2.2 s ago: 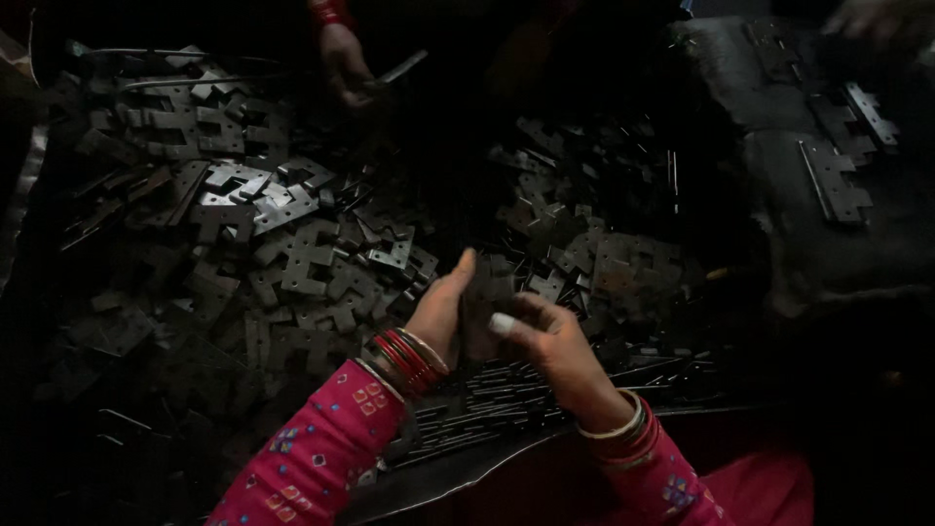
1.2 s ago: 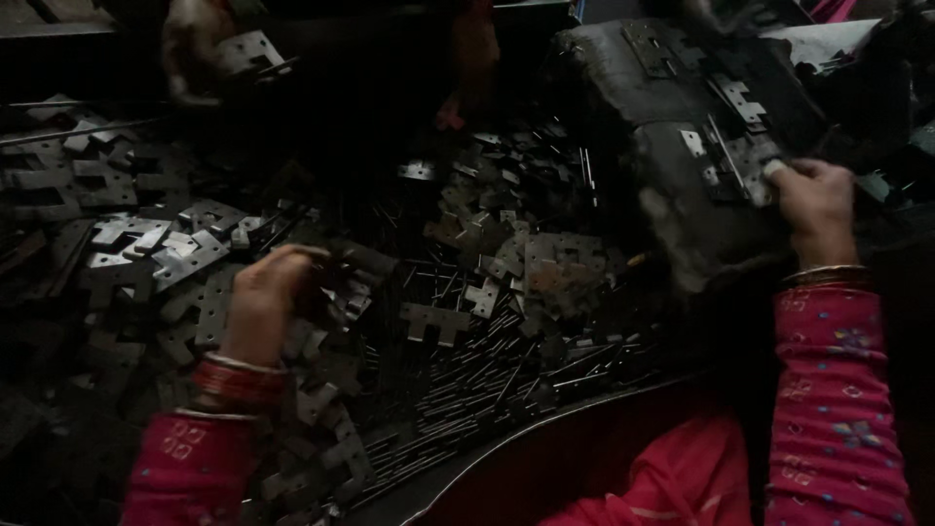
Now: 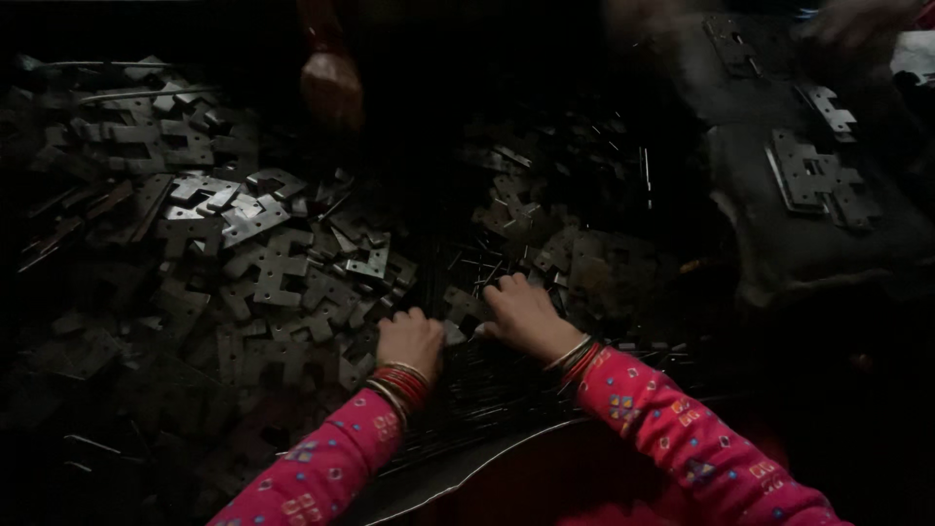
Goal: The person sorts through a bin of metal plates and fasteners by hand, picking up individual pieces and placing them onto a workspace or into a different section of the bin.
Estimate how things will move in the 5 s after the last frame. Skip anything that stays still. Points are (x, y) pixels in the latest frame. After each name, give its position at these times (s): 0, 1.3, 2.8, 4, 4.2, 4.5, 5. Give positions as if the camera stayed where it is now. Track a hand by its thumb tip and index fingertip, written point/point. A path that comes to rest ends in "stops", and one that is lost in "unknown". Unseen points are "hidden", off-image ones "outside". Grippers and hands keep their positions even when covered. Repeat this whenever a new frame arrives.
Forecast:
notched metal hinge plate: (447, 333) (357, 260) (447, 295) (802, 167) stops
notched metal hinge plate: (465, 305) (482, 260) (456, 292) (804, 162) stops
notched metal hinge plate: hidden hidden hidden (475, 394) (431, 362) (312, 252) (438, 324)
notched metal hinge plate: hidden hidden hidden hidden (558, 249) (544, 273) (560, 267)
left hand: (432, 346)/(425, 335) (370, 251)/(373, 255) (377, 352)/(372, 348) (477, 351)/(477, 350) (444, 342)/(444, 322) (328, 248)/(325, 242) (449, 319)/(450, 308)
right hand: (480, 328)/(493, 300) (504, 269)/(500, 271) (467, 314)/(461, 304) (566, 246)/(597, 241) (532, 276)/(569, 260) (532, 274)/(560, 250) (576, 275)/(586, 269)

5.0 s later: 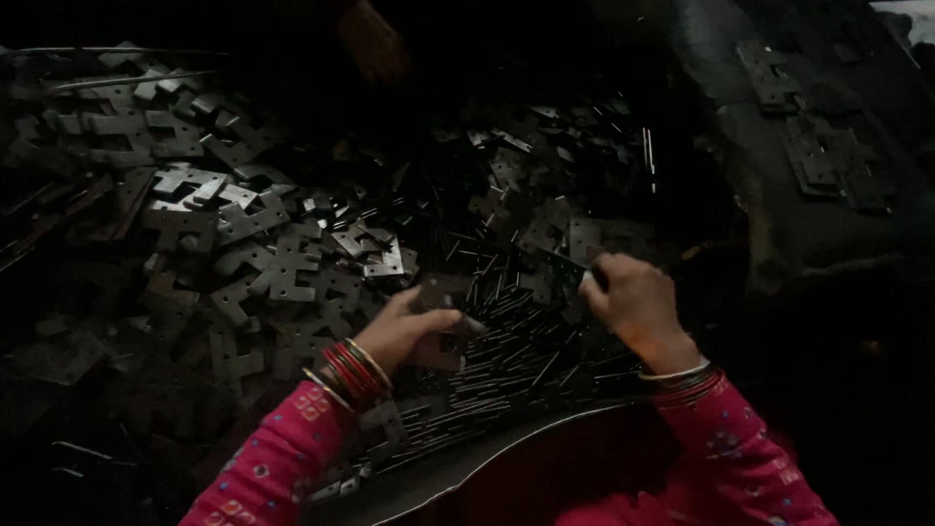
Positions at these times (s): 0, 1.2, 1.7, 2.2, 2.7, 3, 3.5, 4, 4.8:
notched metal hinge plate: (443, 321) (493, 395) (485, 385) (485, 388) (371, 270) (400, 295) (432, 319) (458, 295) (810, 174)
notched metal hinge plate: (567, 263) (575, 272) (581, 271) (581, 274) (547, 260) (406, 287) (437, 315) (464, 292) (819, 171)
left hand: (453, 317)/(455, 305) (474, 410)/(468, 398) (464, 392)/(460, 383) (460, 387)/(456, 385) (400, 263)/(421, 262) (375, 249)/(431, 261) (426, 265)/(449, 284) (397, 355)/(400, 351) (230, 246)/(225, 245)
right hand: (583, 271)/(594, 265) (578, 289)/(587, 281) (580, 283)/(589, 281) (581, 286)/(594, 289) (575, 276)/(559, 273) (413, 355)/(430, 308) (461, 334)/(455, 317) (484, 319)/(478, 304) (784, 217)/(809, 207)

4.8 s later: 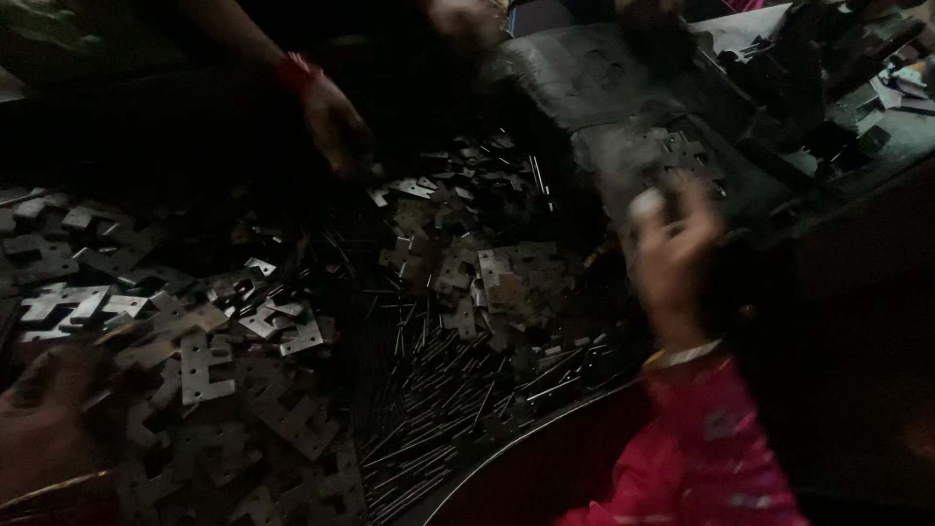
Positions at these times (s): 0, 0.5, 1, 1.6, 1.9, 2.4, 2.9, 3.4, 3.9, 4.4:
notched metal hinge plate: (647, 165) (640, 143) (640, 143) (640, 143) (640, 143) (640, 143) (640, 143) (640, 143) (640, 143) hidden
notched metal hinge plate: (164, 336) (189, 366) (249, 366) (403, 412) (287, 368) (313, 392) (345, 385) (369, 371) (509, 183) hidden
notched metal hinge plate: hidden hidden hidden (441, 418) (447, 354) (320, 385) (351, 376) (374, 364) (512, 178) hidden
notched metal hinge plate: hidden hidden hidden hidden hidden hidden hidden hidden (254, 374) (334, 393)
left hand: (111, 368)/(108, 366) (177, 368)/(196, 347) (266, 367)/(288, 356) (386, 427)/(385, 415) (316, 364)/(332, 364) (294, 345)/(352, 349) (336, 341)/(376, 355) (330, 428)/(329, 421) (226, 335)/(255, 344) (339, 366)/(345, 386)
right hand: (645, 203)/(664, 189) (707, 162)/(755, 134) (521, 406)/(517, 381) (466, 433)/(461, 419) (468, 336)/(462, 309) (382, 410)/(369, 398) (389, 378)/(376, 372) (403, 370)/(394, 366) (532, 205)/(540, 193) (569, 126)/(598, 99)

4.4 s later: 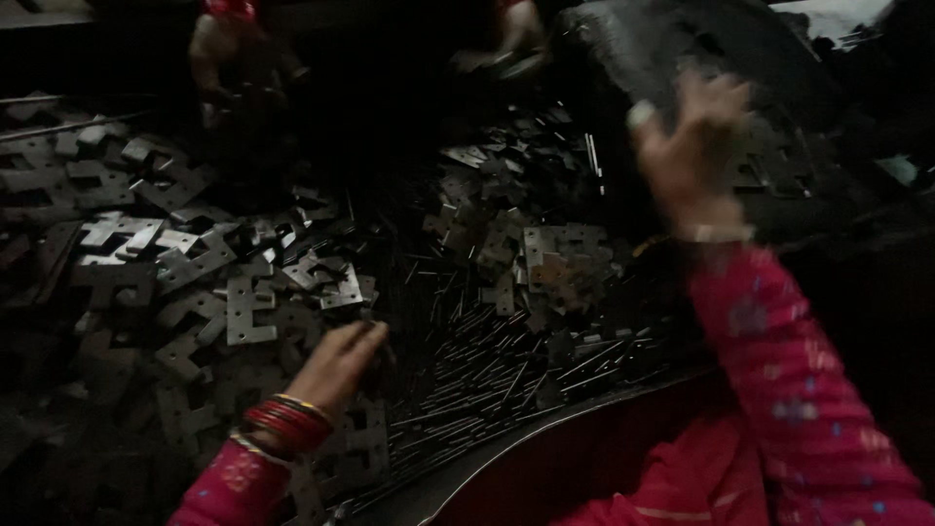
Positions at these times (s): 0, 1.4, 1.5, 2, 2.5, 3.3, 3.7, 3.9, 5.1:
notched metal hinge plate: (374, 355) (377, 334) (388, 343) (412, 341) (435, 322) (707, 114) (707, 114) (707, 114) hidden
notched metal hinge plate: hidden (509, 276) (451, 296) (421, 332) (442, 318) (727, 104) (727, 104) (727, 104) hidden
notched metal hinge plate: hidden hidden hidden hidden hidden (299, 315) (437, 401) (422, 341) (461, 397)
rusty metal hinge plate: hidden hidden hidden (539, 255) (539, 255) (539, 255) (542, 246) (538, 254) (519, 264)
left hand: (382, 330)/(384, 350) (391, 307)/(412, 308) (381, 300)/(415, 312) (394, 301)/(437, 312) (362, 387)/(364, 385) (254, 265)/(305, 283) (439, 356)/(454, 378) (444, 343)/(431, 350) (438, 410)/(435, 399)
right hand: (648, 113)/(684, 86) (544, 298)/(547, 288) (471, 342)/(481, 330) (434, 359)/(426, 346) (457, 336)/(452, 320) (646, 169)/(670, 154) (540, 283)/(553, 258) (537, 278)/(553, 261) (525, 272)/(538, 270)

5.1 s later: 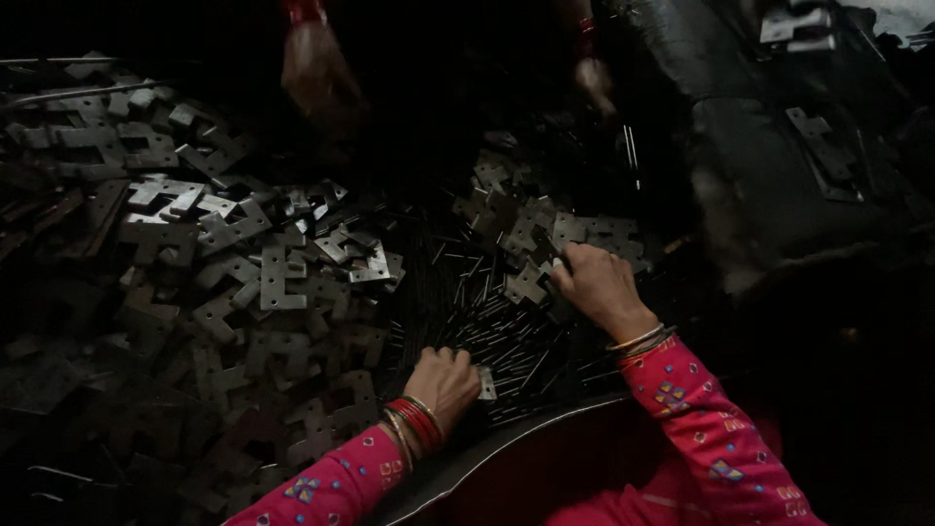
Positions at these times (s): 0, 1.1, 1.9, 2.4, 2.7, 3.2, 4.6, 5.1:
metal tongs: (80, 80) (80, 80) (80, 80) (80, 80) (71, 75) (49, 70) (645, 276) (724, 228)
notched metal hinge plate: (481, 383) (391, 300) (429, 306) (446, 310) (452, 320) (448, 303) (837, 174) hidden
rusty metal hinge plate: (552, 256) (452, 263) (434, 301) (449, 304) (456, 315) (452, 299) (844, 171) hidden
left hand: (457, 393)/(455, 382) (396, 268)/(417, 276) (362, 231)/(354, 232) (95, 123)/(12, 67) (74, 99)/(51, 98) (253, 147)/(240, 135) (403, 431)/(391, 394) (408, 437)/(397, 409)
right hand: (557, 264)/(570, 264) (462, 275)/(463, 286) (450, 314)/(452, 300) (471, 318)/(480, 312) (474, 325)/(478, 318) (466, 311)/(468, 306) (665, 270)/(670, 262) (740, 214)/(753, 210)

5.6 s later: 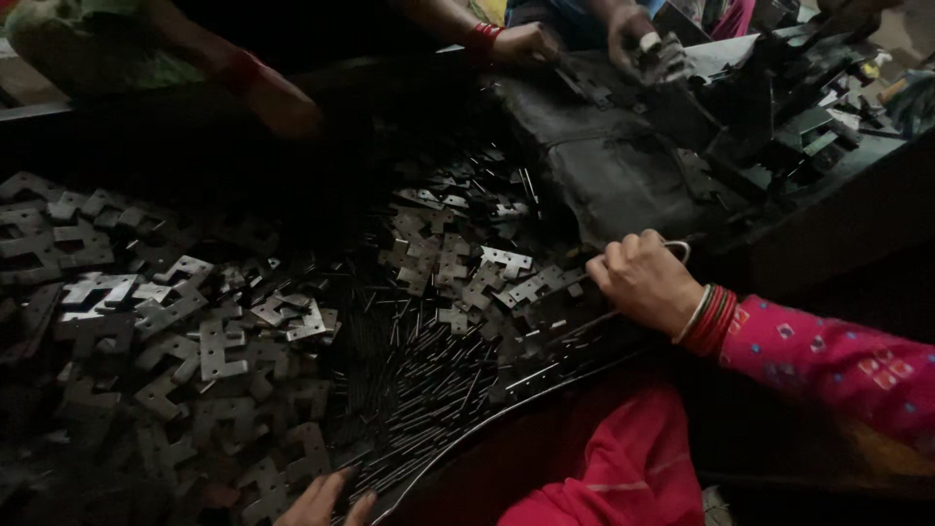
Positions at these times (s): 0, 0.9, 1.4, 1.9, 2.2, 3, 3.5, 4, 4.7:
metal tongs: (606, 292) (505, 268) (459, 257) (466, 223) (362, 407) (438, 298) (495, 241) (500, 220) (497, 195)
left hand: (367, 497)/(352, 465) (353, 469)/(330, 469) (355, 483)/(338, 460) (362, 479)/(344, 461) (351, 412)/(372, 430) (407, 329)/(393, 276) (455, 277)/(442, 228) (475, 242)/(488, 217) (446, 203)/(465, 170)
right hand: (613, 272)/(618, 264) (346, 278)/(336, 263) (484, 255)/(480, 236) (484, 238)/(509, 225) (376, 389)/(381, 433) (572, 325)/(582, 322) stops

